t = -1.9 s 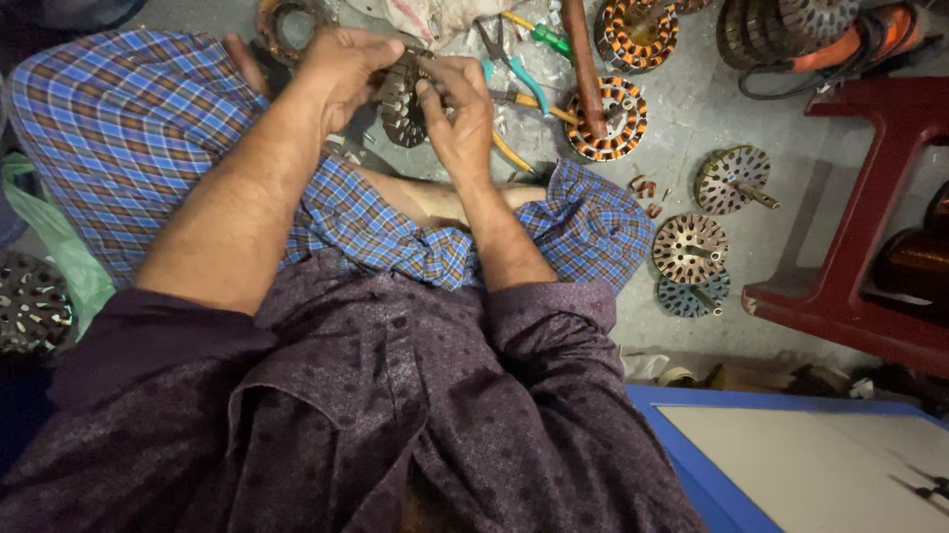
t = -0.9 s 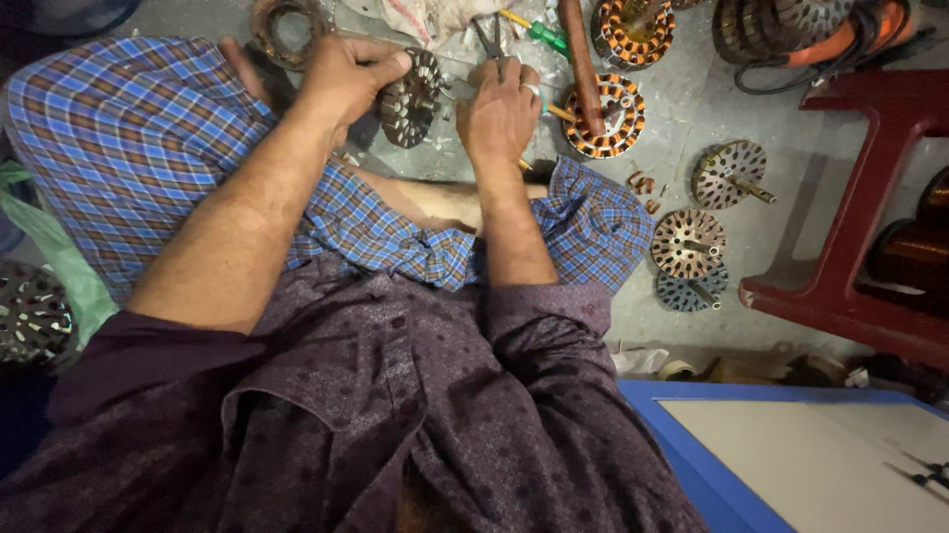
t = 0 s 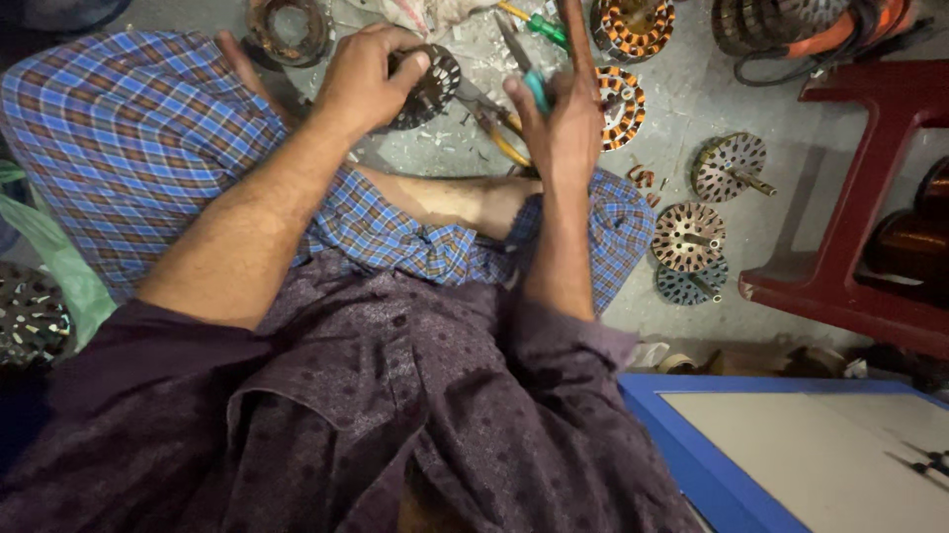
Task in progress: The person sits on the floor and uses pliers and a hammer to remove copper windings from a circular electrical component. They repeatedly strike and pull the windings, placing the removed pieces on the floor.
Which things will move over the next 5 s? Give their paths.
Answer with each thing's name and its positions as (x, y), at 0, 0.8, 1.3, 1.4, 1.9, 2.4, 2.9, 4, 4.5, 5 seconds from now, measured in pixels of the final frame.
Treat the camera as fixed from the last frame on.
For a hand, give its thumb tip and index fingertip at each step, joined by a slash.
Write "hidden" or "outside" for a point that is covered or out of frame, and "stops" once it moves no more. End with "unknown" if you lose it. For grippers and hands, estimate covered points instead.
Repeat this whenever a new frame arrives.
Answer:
teal-handled pliers: (529, 77) (487, 111) (488, 113) (505, 124) (486, 120) (475, 117) (472, 111) (484, 115) (476, 106) (501, 117)
left hand: (426, 69)/(417, 49) (435, 77)/(430, 45) (434, 77)/(431, 46) (434, 77)/(430, 43) (427, 30)/(417, 56) (424, 33)/(429, 46) (425, 38)/(435, 42) (431, 20)/(421, 55) (436, 32)/(432, 46) (432, 25)/(419, 30)
right hand: (505, 90)/(545, 99) (469, 123)/(500, 120) (470, 125)/(502, 135) (489, 127)/(522, 139) (467, 131)/(500, 134) (460, 124)/(487, 126) (458, 114)/(488, 124) (468, 124)/(496, 129) (459, 109)/(490, 125) (481, 122)/(507, 142)

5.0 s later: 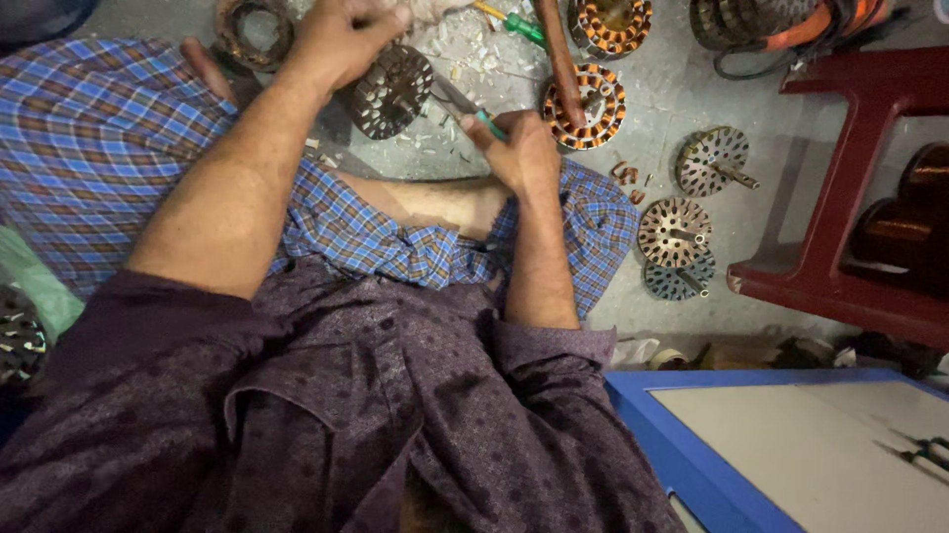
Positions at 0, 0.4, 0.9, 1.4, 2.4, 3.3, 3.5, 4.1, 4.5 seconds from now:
dark slotted metal stator: (391, 92) (405, 73) (399, 77) (396, 78) (388, 80) (387, 79) (382, 80) (388, 85) (388, 85)
teal-handled pliers: (480, 116) (472, 99) (457, 105) (450, 107) (465, 110) (447, 99) (439, 98) (474, 108) (453, 111)
left hand: (409, 27)/(397, 33) (410, 41)/(398, 33) (396, 42)/(407, 27) (394, 44)/(406, 33) (386, 4)/(392, 29) (392, 28)/(394, 48) (390, 29)/(394, 45) (388, 8)/(384, 18) (404, 34)/(394, 34)
right hand: (462, 121)/(489, 140) (452, 109)/(486, 113) (439, 116)/(473, 119) (433, 118)/(468, 119) (447, 120)/(486, 122) (431, 106)/(466, 111) (425, 108)/(458, 115) (455, 121)/(487, 136) (435, 118)/(470, 123)

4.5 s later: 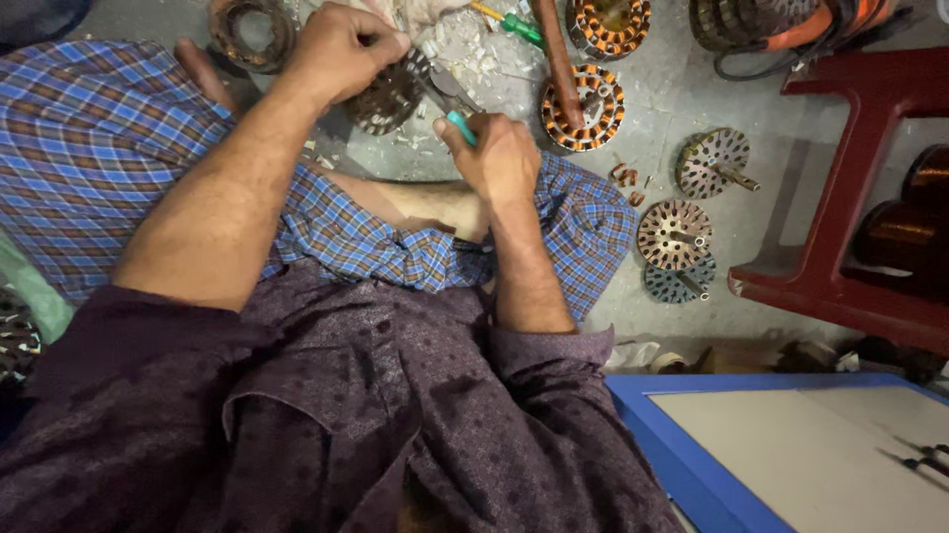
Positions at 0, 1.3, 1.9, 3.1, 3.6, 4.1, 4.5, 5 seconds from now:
dark slotted metal stator: (390, 92) (393, 88) (390, 88) (397, 82) (404, 74) (402, 79) (393, 86) (395, 89)
left hand: (405, 42)/(396, 42) (394, 33)/(396, 46) (401, 26)/(391, 60) (408, 46)/(399, 36) (388, 29)/(396, 44) (385, 31)/(387, 37) (398, 30)/(401, 45) (404, 38)/(391, 56)

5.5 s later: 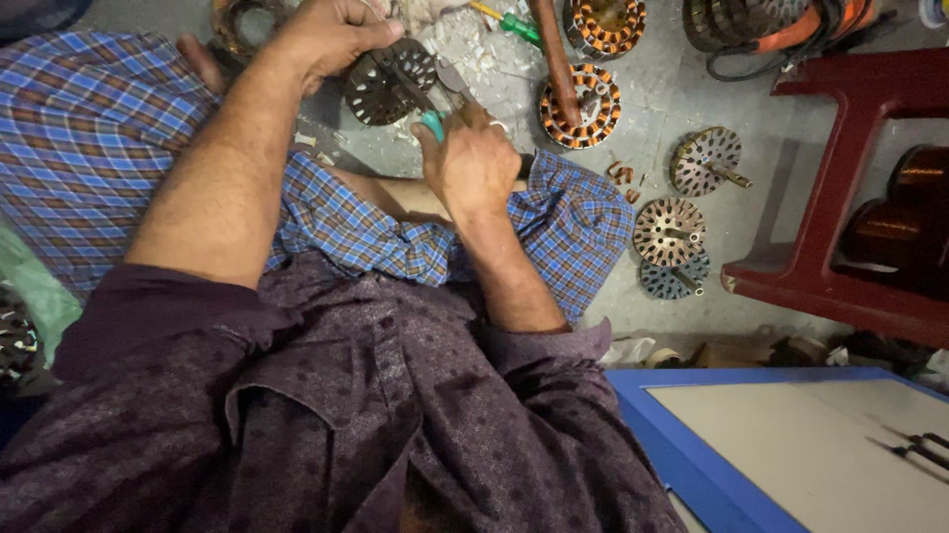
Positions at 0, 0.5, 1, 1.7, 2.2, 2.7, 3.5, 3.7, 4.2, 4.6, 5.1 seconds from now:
teal-handled pliers: (429, 114) (439, 119) (428, 103) (447, 114) (444, 112) (435, 102) (452, 112) (449, 112) (450, 112) (448, 106) (451, 96)
left hand: (402, 33)/(389, 46) (405, 32)/(391, 45) (398, 30)/(395, 45) (392, 17)/(392, 41) (397, 24)/(390, 52) (391, 36)/(393, 44) (403, 23)/(394, 52) stops
right hand: (418, 132)/(451, 131) (423, 133)/(457, 138) (413, 112)/(447, 130) (431, 126)/(463, 124) (429, 122)/(461, 130) (419, 111)/(456, 124) (437, 121)/(471, 128) (435, 118)/(465, 127) (436, 112)/(466, 136) (437, 111)/(458, 144) (434, 98)/(450, 135)

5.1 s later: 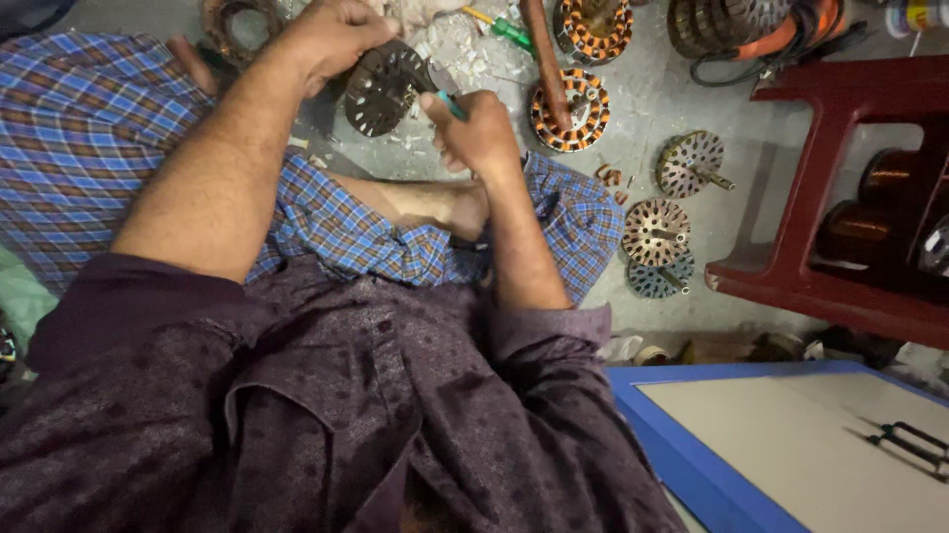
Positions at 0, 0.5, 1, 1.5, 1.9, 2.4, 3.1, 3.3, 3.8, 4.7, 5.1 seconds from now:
teal-handled pliers: (443, 98) (459, 119) (449, 113) (454, 110) (434, 105) (451, 108) (441, 104) stops
left hand: (396, 30)/(391, 45) (384, 24)/(373, 25) (393, 20)/(380, 30) (405, 45)/(397, 46) (385, 28)/(379, 28) (375, 24)/(378, 26) (386, 14)/(382, 37) (387, 17)/(388, 38) (388, 17)/(392, 40) (385, 11)/(381, 32) (402, 26)/(388, 41)
right hand: (427, 99)/(442, 136) (443, 129)/(474, 135) (432, 122)/(466, 124) (435, 117)/(470, 123) (415, 110)/(449, 121) (434, 119)/(465, 138) (424, 112)/(461, 116) (428, 104)/(455, 123) (423, 98)/(455, 119) (428, 110)/(459, 125) (430, 95)/(446, 134)

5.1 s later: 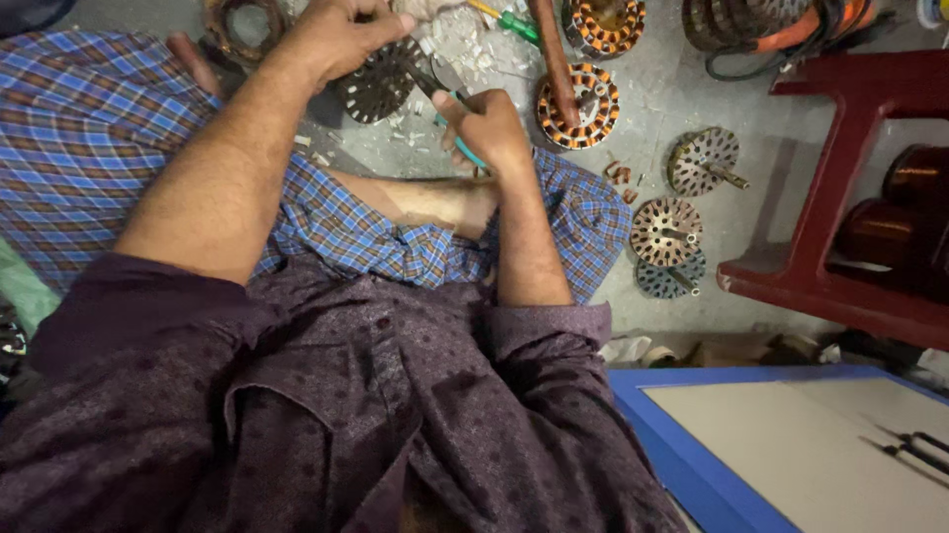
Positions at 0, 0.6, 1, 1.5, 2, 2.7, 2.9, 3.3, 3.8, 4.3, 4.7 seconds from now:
dark slotted metal stator: (381, 80) (387, 79) (387, 79) (387, 82) (384, 82) (382, 83) (383, 83) (383, 79) (384, 80) (392, 82) (396, 104)
teal-handled pliers: (446, 101) (449, 114) (449, 114) (448, 115) (448, 102) (454, 113) (452, 110) (447, 98) (476, 99) (478, 56) (446, 72)
left hand: (411, 23)/(397, 38) (409, 21)/(394, 48) (410, 22)/(394, 50) (410, 24)/(391, 58) (410, 28)/(397, 56) (407, 24)/(378, 58) (408, 26)/(380, 58) (410, 27)/(394, 57) (405, 13)/(386, 22) (420, 99)/(425, 67) (387, 131)/(402, 70)
right hand: (438, 94)/(453, 133) (444, 118)/(458, 151) (443, 116)/(458, 150) (442, 115)/(460, 150) (435, 101)/(461, 138) (447, 119)/(466, 147) (443, 115)/(463, 147) (431, 109)/(463, 137) (469, 98)/(480, 132) (443, 71)/(465, 88) (418, 102)/(432, 91)

